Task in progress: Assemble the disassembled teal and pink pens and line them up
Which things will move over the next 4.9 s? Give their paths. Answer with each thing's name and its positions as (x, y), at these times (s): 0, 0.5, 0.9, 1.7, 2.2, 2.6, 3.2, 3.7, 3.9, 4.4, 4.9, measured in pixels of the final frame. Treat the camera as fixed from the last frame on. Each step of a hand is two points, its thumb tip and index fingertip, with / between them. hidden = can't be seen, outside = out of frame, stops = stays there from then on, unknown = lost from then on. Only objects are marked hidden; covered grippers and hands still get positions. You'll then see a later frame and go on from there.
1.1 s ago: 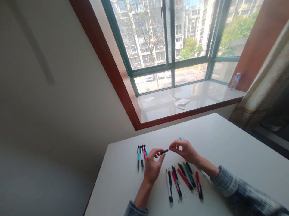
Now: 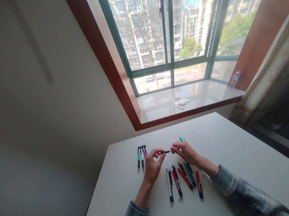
black grip section of teal pen: (166, 152) (166, 152) (166, 153) (165, 152) (161, 150) (161, 150) (161, 149) (161, 150) (159, 150) (159, 150) (162, 152)
teal pen barrel: (182, 140) (182, 140) (182, 140) (182, 140) (182, 140) (183, 147) (160, 161) (161, 161) (159, 158) (155, 161) (157, 164)
thin ink refill: hidden hidden hidden (187, 146) (187, 146) (187, 146) (187, 146) (187, 146) (187, 146) (186, 147) (176, 146)
silver cone tip of teal pen: (171, 151) (170, 151) (171, 153) (168, 155) (163, 157) (164, 158) hidden hidden hidden hidden hidden
left hand: (165, 153)/(165, 152) (165, 153)/(166, 152) (166, 154)/(165, 151) (167, 154)/(168, 153) (162, 151)/(161, 148) (162, 151)/(162, 148) (164, 152)/(163, 147) (164, 153)/(165, 150) (163, 153)/(162, 150) (163, 152)/(162, 151) (166, 154)/(165, 152)
right hand: (171, 148)/(173, 154) (170, 151)/(172, 154) (170, 150)/(174, 160) (169, 155)/(170, 165) (189, 148)/(178, 135) (191, 151)/(177, 137) (170, 164)/(160, 146) (171, 166)/(162, 144) (181, 142)/(180, 144) (188, 148)/(188, 149) (176, 147)/(176, 147)

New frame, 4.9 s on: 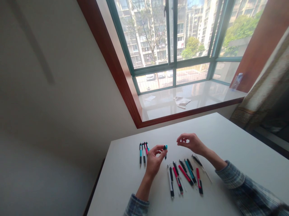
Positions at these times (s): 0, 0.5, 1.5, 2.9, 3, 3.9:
black grip section of teal pen: (164, 148) (168, 152) (166, 149) (167, 152) (167, 153) (159, 147)
thin ink refill: (180, 141) (173, 146) (193, 139) (188, 139) (188, 142) (156, 142)
left hand: (168, 150)/(167, 148) (171, 152)/(171, 149) (168, 151)/(168, 149) (170, 153)/(170, 151) (170, 154)/(171, 152) (162, 148)/(162, 146)
right hand: (178, 144)/(178, 143) (174, 149)/(173, 146) (197, 138)/(193, 135) (189, 139)/(188, 140) (186, 139)/(185, 140) (183, 131)/(182, 131)

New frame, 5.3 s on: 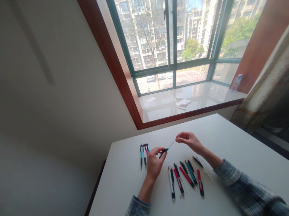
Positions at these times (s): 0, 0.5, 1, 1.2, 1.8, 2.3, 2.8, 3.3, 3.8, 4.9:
black grip section of teal pen: (163, 151) (164, 151) (165, 152) (166, 152) (171, 149) (180, 134) (178, 137) (176, 140) (173, 145) (171, 147)
silver cone tip of teal pen: hidden hidden hidden hidden hidden hidden (182, 132) (179, 136) (176, 141) (175, 144)
right hand: (177, 140)/(176, 138) (176, 142)/(175, 141) (174, 148)/(172, 146) (172, 151)/(171, 149) (173, 149)/(173, 148) (182, 132)/(180, 131) (180, 135)/(177, 134) (177, 138)/(174, 137) (174, 146)/(173, 143) (176, 145)/(174, 144)

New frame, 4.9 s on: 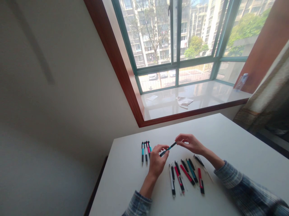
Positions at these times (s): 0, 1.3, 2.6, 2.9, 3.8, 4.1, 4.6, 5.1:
black grip section of teal pen: (173, 145) (173, 148) (173, 145) (173, 142) (164, 151) (156, 158) (153, 158) (156, 159)
teal pen barrel: (165, 152) (166, 150) (163, 150) (165, 145) (159, 147) (153, 150) (150, 150) (152, 147)
silver cone tip of teal pen: (177, 142) (177, 147) (177, 143) (177, 141) hidden hidden hidden (157, 163)
left hand: (168, 151)/(170, 148) (168, 150)/(170, 148) (166, 149)/(166, 146) (162, 145)/(159, 142) (148, 142)/(149, 141) (146, 142)/(147, 142) (145, 143)/(146, 142) (155, 146)/(158, 145)
right hand: (177, 143)/(176, 142) (176, 148)/(177, 150) (176, 143)/(176, 143) (177, 141)/(177, 142) (169, 154)/(170, 157) (158, 163)/(162, 166) (155, 163)/(158, 166) (171, 152)/(169, 152)

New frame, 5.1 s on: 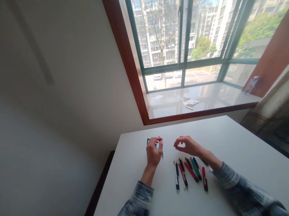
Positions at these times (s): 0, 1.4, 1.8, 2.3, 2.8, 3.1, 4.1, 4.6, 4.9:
black grip section of white pen: (177, 169) (177, 169) (177, 169) (177, 169) (177, 169) (177, 169) (165, 144) (167, 144) (169, 146)
silver cone tip of white pen: (174, 162) (174, 162) (174, 162) (174, 159) (173, 158) (173, 158) (173, 158) (175, 143) (176, 142)
left hand: (162, 141)/(164, 140) (158, 141)/(159, 143) (160, 142)/(162, 140) (166, 142)/(168, 142) (166, 143)/(168, 143) (166, 142)/(168, 142) (168, 143)/(169, 143) (170, 144)/(170, 143) (173, 145)/(172, 144)
right hand: (176, 147)/(175, 148) (174, 158)/(174, 157) (175, 160)/(174, 158) (174, 158)/(173, 159) (178, 161)/(177, 161) (178, 163)/(175, 163) (174, 153)/(173, 150) (176, 145)/(175, 145) (177, 143)/(176, 141)

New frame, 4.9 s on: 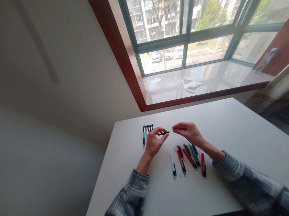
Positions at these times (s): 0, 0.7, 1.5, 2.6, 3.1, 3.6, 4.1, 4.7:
black grip section of white pen: (165, 133) (167, 134) (167, 135) (155, 124) (151, 123) (151, 122) (160, 126) (162, 128)
white pen barrel with black clip: (173, 166) (173, 166) (173, 166) (173, 166) (173, 166) (171, 171) (168, 137) (165, 134)
left hand: (168, 133)/(168, 133) (170, 135)/(170, 133) (172, 136)/(171, 134) (159, 126)/(157, 123) (155, 124)/(153, 122) (154, 124)/(154, 123) (164, 129)/(164, 127) (166, 132)/(167, 130)
right hand: (173, 131)/(172, 129) (172, 133)/(172, 134) (173, 133)/(174, 135) (170, 160)/(163, 134) (175, 169)/(163, 150) (171, 186)/(168, 160) (173, 145)/(164, 127) (170, 141)/(165, 128)

